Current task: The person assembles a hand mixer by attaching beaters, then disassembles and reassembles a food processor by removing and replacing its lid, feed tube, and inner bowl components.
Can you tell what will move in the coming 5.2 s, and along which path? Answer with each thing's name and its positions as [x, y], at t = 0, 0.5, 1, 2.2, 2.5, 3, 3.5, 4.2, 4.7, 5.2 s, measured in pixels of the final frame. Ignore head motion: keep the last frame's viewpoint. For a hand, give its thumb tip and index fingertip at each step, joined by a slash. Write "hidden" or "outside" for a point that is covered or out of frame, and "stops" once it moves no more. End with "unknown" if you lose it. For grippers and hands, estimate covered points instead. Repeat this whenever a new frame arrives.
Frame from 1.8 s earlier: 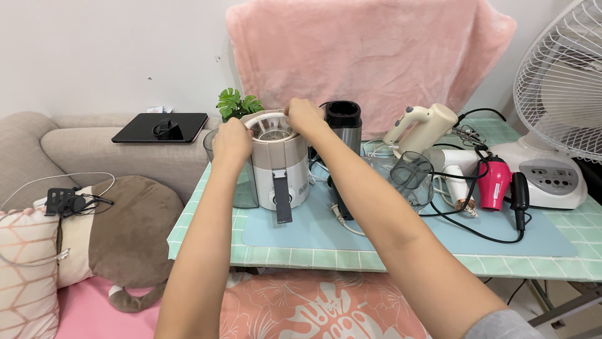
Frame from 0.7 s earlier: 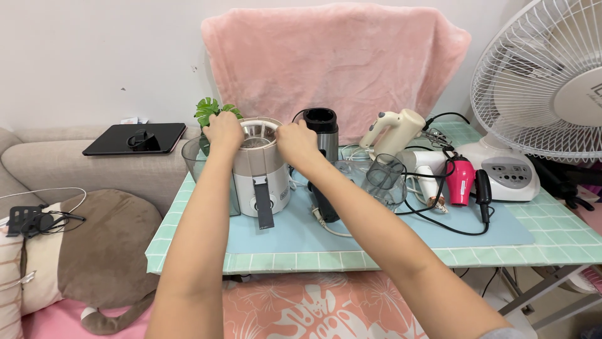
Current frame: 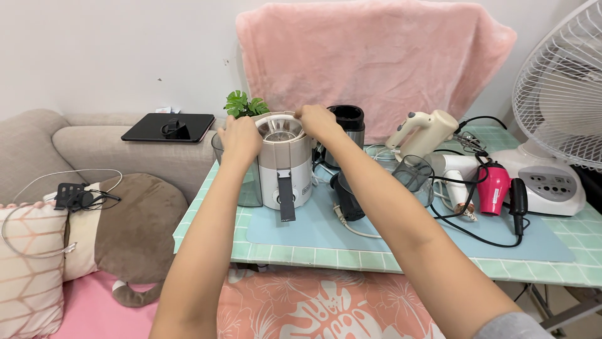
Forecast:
left hand: [251, 134]/[252, 133] [252, 133]/[250, 133] [262, 130]/[262, 126] [260, 137]/[258, 135] [268, 140]/[265, 138] [264, 135]/[261, 133] [268, 130]/[268, 130] [261, 140]/[257, 137] [263, 143]/[262, 145] [258, 135]/[257, 133]
right hand: [303, 120]/[296, 117] [307, 123]/[303, 125] [302, 138]/[303, 136] [304, 122]/[293, 118] [299, 118]/[291, 115] [306, 132]/[307, 130] [304, 145]/[306, 143] [309, 129]/[307, 128] [305, 122]/[298, 120] [312, 131]/[311, 130]

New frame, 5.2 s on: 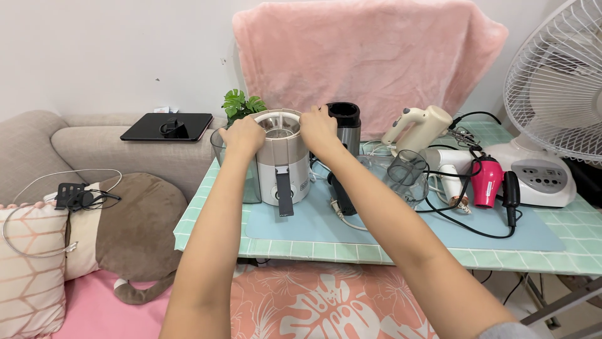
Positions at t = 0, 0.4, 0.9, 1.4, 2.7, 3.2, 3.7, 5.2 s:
clear lid with feed tube: [399, 179] [399, 179] [399, 179] [399, 179] [399, 179] [396, 182] [401, 180] [264, 115]
left hand: [254, 130]/[254, 129] [257, 125]/[258, 126] [257, 126]/[253, 127] [249, 136]/[252, 136] [367, 156]/[353, 141] [365, 159]/[345, 152] [360, 156]/[341, 151] [231, 114]/[205, 107]
right hand: [307, 127]/[306, 125] [302, 134]/[303, 133] [309, 131]/[302, 129] [301, 119]/[295, 117] [418, 141]/[416, 128] [404, 180]/[415, 162] [402, 173]/[417, 155] [273, 104]/[284, 85]

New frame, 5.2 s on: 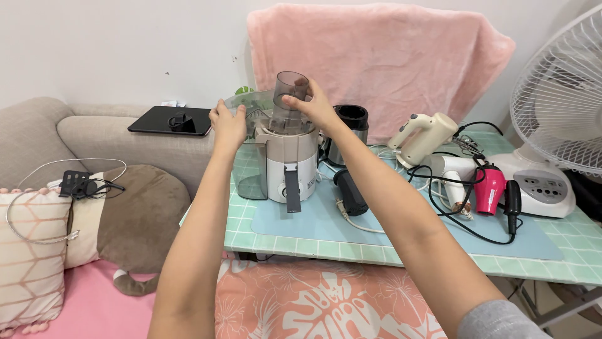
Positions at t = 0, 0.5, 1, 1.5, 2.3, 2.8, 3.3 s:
dark gray locking latch: [293, 190] [293, 190] [293, 190] [293, 190] [293, 190] [293, 190] [293, 156]
left hand: [242, 108]/[218, 100] [243, 115]/[223, 112] [244, 117]/[224, 114] [259, 115]/[247, 109] [301, 115]/[271, 93] [297, 115]/[275, 94] [296, 115]/[273, 94]
right hand: [286, 99]/[296, 83] [282, 104]/[292, 88] [279, 107]/[289, 90] [282, 107]/[292, 91] [309, 105]/[300, 94] [301, 177]/[300, 129] [291, 165]/[298, 160]

